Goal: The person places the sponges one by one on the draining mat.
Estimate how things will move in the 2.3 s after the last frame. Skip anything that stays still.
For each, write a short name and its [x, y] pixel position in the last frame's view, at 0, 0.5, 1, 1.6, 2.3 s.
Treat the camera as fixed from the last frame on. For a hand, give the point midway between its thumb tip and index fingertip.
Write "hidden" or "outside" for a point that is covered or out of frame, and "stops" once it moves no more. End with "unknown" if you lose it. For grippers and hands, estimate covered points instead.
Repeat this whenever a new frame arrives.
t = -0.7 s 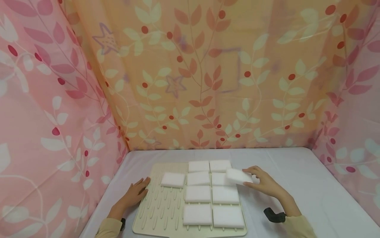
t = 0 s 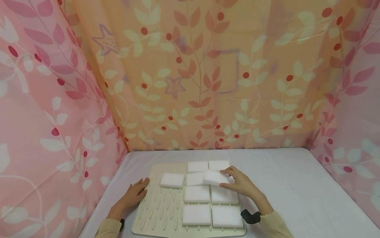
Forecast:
white rectangular sponge: [216, 178] [202, 181] [188, 188] [173, 194] hidden
right hand: [220, 180] [205, 183] [191, 190] [176, 196] unknown

